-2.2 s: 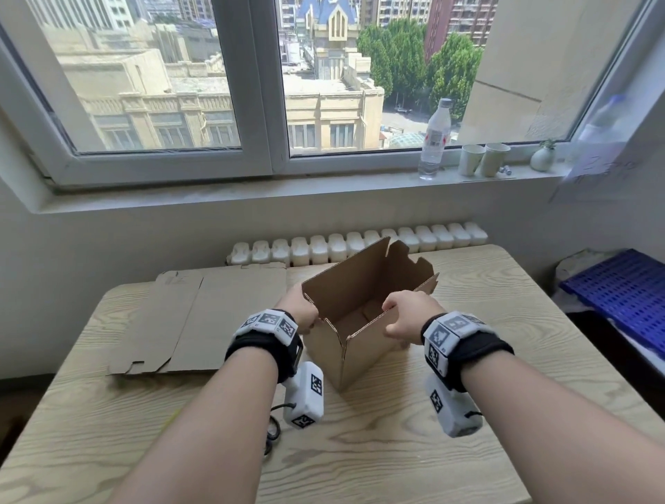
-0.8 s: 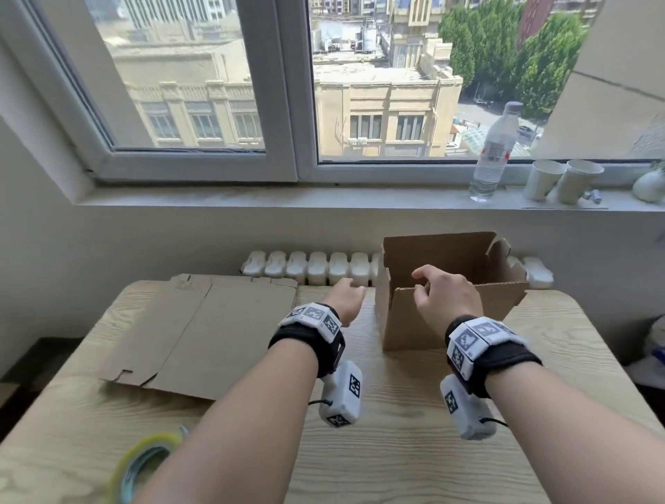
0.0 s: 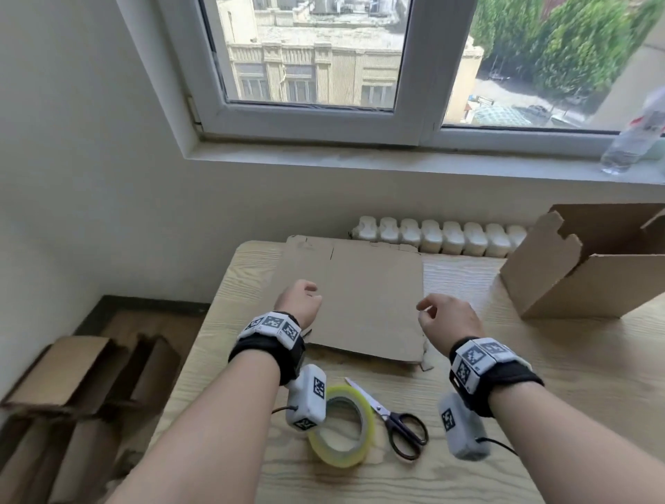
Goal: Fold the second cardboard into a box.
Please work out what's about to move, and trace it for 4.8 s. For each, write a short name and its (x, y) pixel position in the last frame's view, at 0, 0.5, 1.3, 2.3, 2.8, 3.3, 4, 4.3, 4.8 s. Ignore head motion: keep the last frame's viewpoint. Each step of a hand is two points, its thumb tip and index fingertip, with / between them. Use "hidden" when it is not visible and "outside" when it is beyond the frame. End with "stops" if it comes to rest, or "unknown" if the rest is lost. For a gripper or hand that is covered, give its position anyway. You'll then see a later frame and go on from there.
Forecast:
foldable brown cardboard box blank: (353, 296) (349, 295) (347, 291) (419, 282) (528, 358) (540, 395) (544, 404) (545, 413) (556, 417)
left hand: (317, 297)/(316, 288) (297, 313)/(283, 294) (277, 292)/(270, 287) (332, 179)/(332, 204) (460, 242)/(402, 245) (472, 288)/(404, 293) (467, 297)/(407, 299) (488, 321)/(425, 308) (504, 351)/(484, 347)
right hand: (426, 311)/(417, 307) (410, 331)/(412, 317) (388, 342)/(398, 317) (488, 259)/(469, 230) (606, 323)/(565, 290) (593, 344)/(576, 338) (584, 343)/(579, 350) (588, 315)/(587, 323) (614, 368)/(580, 321)

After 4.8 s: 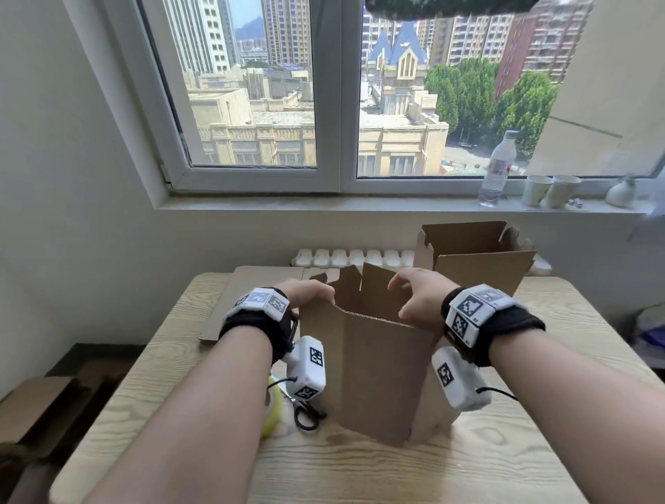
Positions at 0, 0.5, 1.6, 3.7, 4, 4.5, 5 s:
foldable brown cardboard box blank: (376, 353) (378, 329) (386, 326) (375, 326) (377, 322) (389, 331) (380, 332)
left hand: (329, 303)/(324, 306) (342, 289)/(333, 300) (326, 264)/(325, 272) (302, 322)/(299, 328) (359, 274)/(346, 296) (322, 264)/(320, 288) (321, 324)/(319, 319)
right hand: (404, 311)/(390, 286) (429, 301)/(415, 280) (458, 323)/(475, 319) (446, 329)/(439, 280) (444, 250)/(455, 241) (453, 300)/(442, 298) (452, 297)/(445, 311)

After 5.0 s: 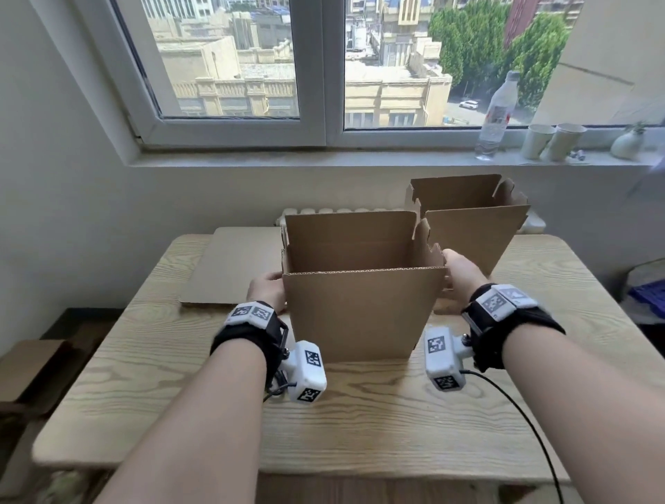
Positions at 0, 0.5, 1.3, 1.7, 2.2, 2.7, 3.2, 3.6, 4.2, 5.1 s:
foldable brown cardboard box blank: (359, 291) (363, 287) (362, 289) (354, 274) (330, 246) (341, 265) (359, 306) stops
left hand: (297, 283)/(297, 279) (278, 309)/(297, 289) (297, 349)/(300, 338) (293, 330)/(297, 322) (272, 225)/(269, 247) (257, 189)/(267, 221) (287, 246)/(290, 242) (305, 253)/(304, 244) (314, 287)/(303, 252) (286, 325)/(307, 269)
right hand: (436, 253)/(428, 268) (450, 277)/(432, 274) (414, 351)/(412, 331) (391, 318)/(395, 307) (389, 220)/(394, 247) (419, 250)/(410, 254) (432, 265)/(430, 277) (426, 274)/(434, 270) (431, 251)/(428, 263) (419, 259)/(404, 279)

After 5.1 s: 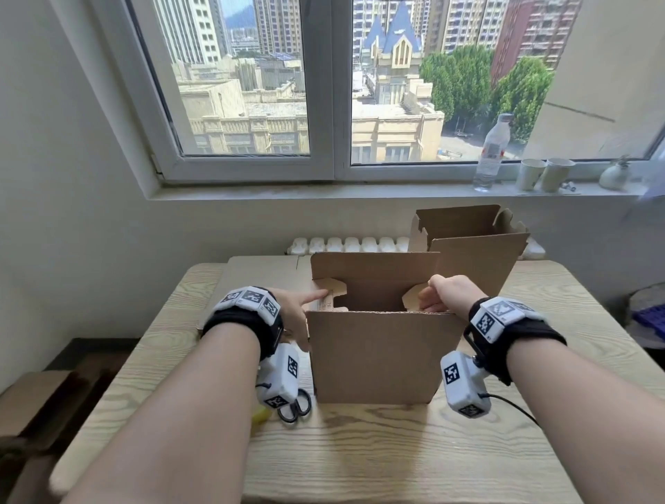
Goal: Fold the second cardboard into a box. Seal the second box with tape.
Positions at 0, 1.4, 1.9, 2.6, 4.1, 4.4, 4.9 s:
foldable brown cardboard box blank: (378, 333) (384, 336) (385, 341) (383, 339) (363, 310) stops
yellow tape roll: (261, 410) (261, 410) (261, 410) (261, 410) (261, 410) (261, 410) (227, 386)
left hand: (308, 347)/(325, 294) (332, 318)/(326, 268) (336, 297)/(326, 295) (342, 301)/(327, 296) (289, 270)/(294, 258) (223, 298)/(230, 295) (189, 368)/(197, 368)
right hand: (430, 284)/(417, 303) (431, 312)/(420, 258) (419, 306)/(415, 303) (417, 302)/(416, 305) (340, 270)/(342, 257) (270, 287)/(268, 284) (234, 384)/(242, 382)

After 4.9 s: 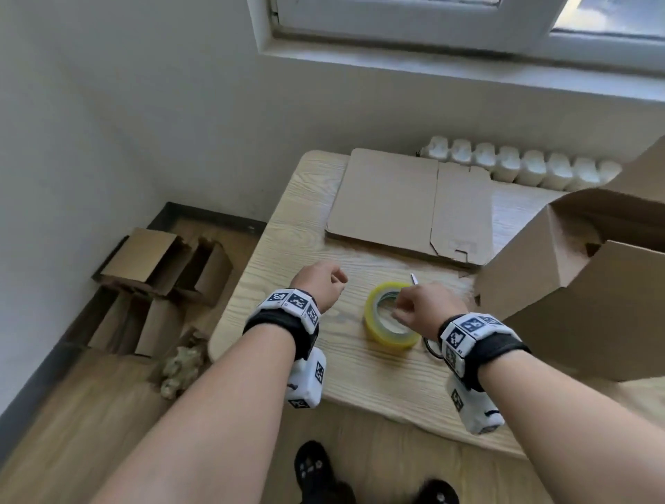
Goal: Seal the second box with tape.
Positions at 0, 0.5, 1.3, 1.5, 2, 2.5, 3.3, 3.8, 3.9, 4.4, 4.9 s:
yellow tape roll: (392, 315) (395, 299) (424, 270) (429, 256) (453, 220) (461, 210) (466, 233) (471, 230) (471, 228) (486, 234) (491, 220)
left hand: (341, 282)/(346, 281) (333, 302)/(350, 284) (390, 272)/(393, 252) (386, 256)/(398, 241) (429, 210)/(417, 199) (428, 194)/(428, 189) (430, 219)/(435, 214) (438, 213)/(439, 210) (436, 215)/(441, 211) (458, 203)/(454, 180) (453, 180)/(441, 198)
right hand: (393, 310)/(397, 309) (381, 320)/(388, 316) (424, 253)/(427, 258) (436, 238)/(443, 242) (469, 196)/(467, 206) (477, 186)/(471, 194) (490, 203)/(473, 211) (484, 193)/(475, 205) (494, 194)/(476, 202) (500, 182)/(481, 205) (515, 188)/(495, 196)

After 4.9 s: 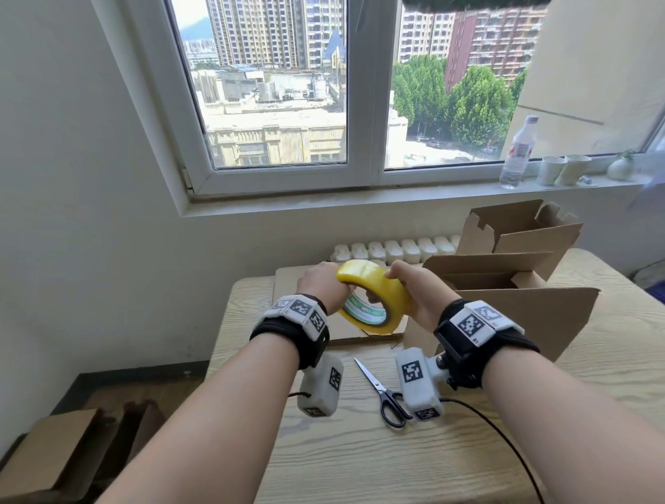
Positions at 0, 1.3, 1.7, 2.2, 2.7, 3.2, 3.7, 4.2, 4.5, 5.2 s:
yellow tape roll: (372, 297) (358, 281) (369, 292) (376, 292) (371, 288) (370, 285) (375, 286) (377, 290) stops
left hand: (349, 278)/(346, 291) (350, 281)/(344, 288) (338, 272)/(340, 274) (349, 268)/(352, 262) (341, 265)/(345, 261) (342, 261)/(347, 256) (347, 262)/(349, 256) (350, 268)/(354, 263) (348, 268)/(352, 263) (344, 269)/(351, 264)
right hand: (379, 275)/(378, 281) (385, 265)/(372, 267) (376, 278)/(370, 282) (373, 274)/(370, 278) (365, 269)/(362, 276) (368, 272)/(364, 274) (371, 272)/(365, 276) (379, 281)/(374, 279) (370, 277)/(368, 281) (382, 268)/(375, 277)

